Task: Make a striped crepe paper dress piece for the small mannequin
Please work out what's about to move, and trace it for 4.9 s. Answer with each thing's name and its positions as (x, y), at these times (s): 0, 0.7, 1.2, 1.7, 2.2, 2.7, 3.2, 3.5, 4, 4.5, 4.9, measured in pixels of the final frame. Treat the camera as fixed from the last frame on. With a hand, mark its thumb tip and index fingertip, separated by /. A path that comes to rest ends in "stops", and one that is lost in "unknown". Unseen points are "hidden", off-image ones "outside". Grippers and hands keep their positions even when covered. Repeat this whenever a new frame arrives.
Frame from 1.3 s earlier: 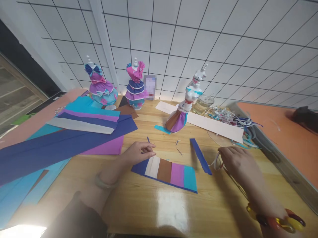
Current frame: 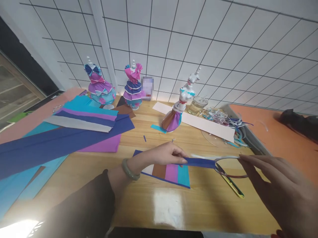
thin roll of white double-sided tape: (232, 167) (220, 170) (216, 170) (216, 170) (217, 169) (206, 168) (194, 169) (197, 168) (196, 168) (198, 166) (197, 165)
short dark blue crepe paper strip: (199, 163) (179, 162) (168, 160) (161, 158) (151, 153) (142, 140) (134, 128) stops
left hand: (188, 164)/(189, 164) (171, 163)/(173, 162) (162, 159)/(165, 158) (156, 158)/(159, 157) (149, 153)/(151, 152) (157, 132)/(158, 132) (182, 166)/(181, 163) (176, 167)/(178, 163) (176, 170)/(174, 169) (175, 166)/(176, 165) (173, 164)/(175, 158)
right hand: (247, 166)/(239, 161) (228, 162)/(227, 159) (223, 164)/(221, 159) (222, 164)/(220, 159) (224, 163)/(223, 160) (214, 161)/(212, 158) (201, 163)/(198, 158) (203, 162)/(200, 157) stops

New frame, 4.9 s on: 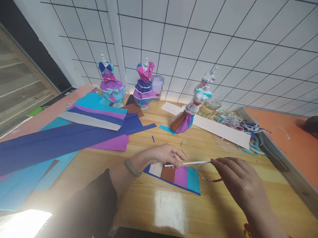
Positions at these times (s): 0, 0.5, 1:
thin roll of white double-sided tape: (211, 171) (205, 161) (196, 147)
left hand: (185, 168)/(186, 162) (182, 153)/(178, 153) (172, 145)/(172, 144)
right hand: (220, 170)/(212, 162) (209, 153)/(203, 150) (199, 138)/(191, 135)

